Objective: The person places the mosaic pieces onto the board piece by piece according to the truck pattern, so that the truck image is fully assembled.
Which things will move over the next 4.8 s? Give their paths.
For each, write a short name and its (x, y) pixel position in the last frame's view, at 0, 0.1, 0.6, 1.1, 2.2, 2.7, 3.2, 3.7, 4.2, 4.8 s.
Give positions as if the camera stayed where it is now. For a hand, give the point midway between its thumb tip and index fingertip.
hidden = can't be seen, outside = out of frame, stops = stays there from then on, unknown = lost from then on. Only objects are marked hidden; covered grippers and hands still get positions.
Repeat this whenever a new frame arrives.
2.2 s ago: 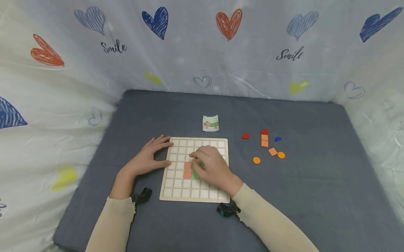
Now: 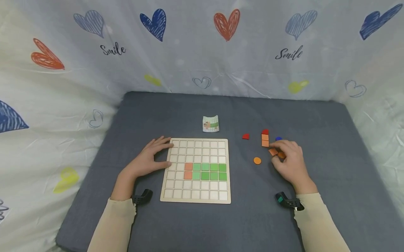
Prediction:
orange square tile: (273, 152) (273, 152) (274, 153) (273, 153) (262, 149) (242, 152) (223, 155) (207, 162) (190, 162) (188, 158)
right hand: (271, 151) (272, 152) (272, 154) (271, 154) (261, 149) (241, 153) (221, 156) (206, 163) (187, 163) (186, 159)

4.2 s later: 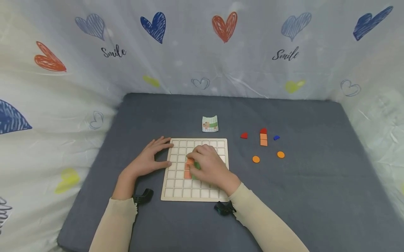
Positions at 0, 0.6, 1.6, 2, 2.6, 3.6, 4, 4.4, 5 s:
right hand: (188, 162) (186, 159) (187, 159) (193, 154) (221, 134) (261, 125) (262, 128) (259, 130) (258, 130)

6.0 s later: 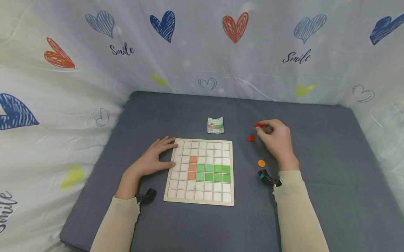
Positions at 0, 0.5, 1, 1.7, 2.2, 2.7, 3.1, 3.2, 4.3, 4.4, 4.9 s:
red quarter-circle tile: (258, 126) (228, 135) (204, 147) (185, 156) (185, 158) stops
right hand: (256, 127) (226, 136) (201, 148) (182, 156) (182, 158) (182, 160) (182, 159) (182, 160) (195, 147) (200, 144) (225, 134)

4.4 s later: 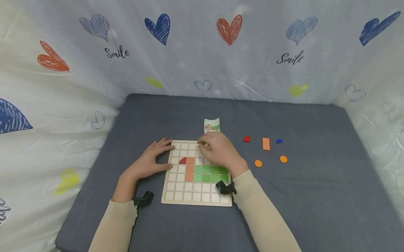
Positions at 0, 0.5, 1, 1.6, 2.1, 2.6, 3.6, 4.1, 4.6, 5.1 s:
red quarter-circle tile: (247, 139) (247, 139) (247, 139) (247, 139) (246, 139) (245, 137) (223, 136) (195, 149) (176, 163) (173, 168)
right hand: (197, 145) (222, 135) (239, 134) (246, 138) (246, 139) (245, 138) (220, 138) (195, 151) (176, 163) (171, 168)

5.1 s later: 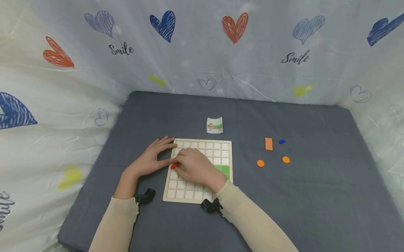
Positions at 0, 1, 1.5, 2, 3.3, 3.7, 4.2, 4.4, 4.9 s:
small blue semicircle tile: (282, 141) (282, 141) (282, 141) (282, 141) (282, 141) (282, 142) (281, 141) (280, 140) (280, 133)
right hand: (173, 166) (174, 167) (174, 166) (193, 152) (282, 131) (285, 139) (280, 140) (280, 140) (280, 133)

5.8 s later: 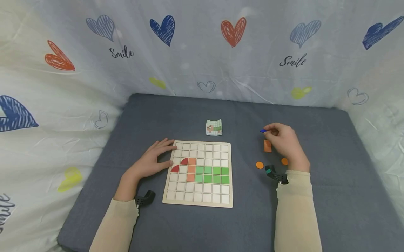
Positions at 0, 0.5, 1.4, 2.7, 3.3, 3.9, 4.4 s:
small blue semicircle tile: (263, 130) (248, 130) (220, 137) (184, 166) (183, 168) (183, 170) (183, 171)
right hand: (263, 131) (247, 132) (220, 137) (184, 166) stops

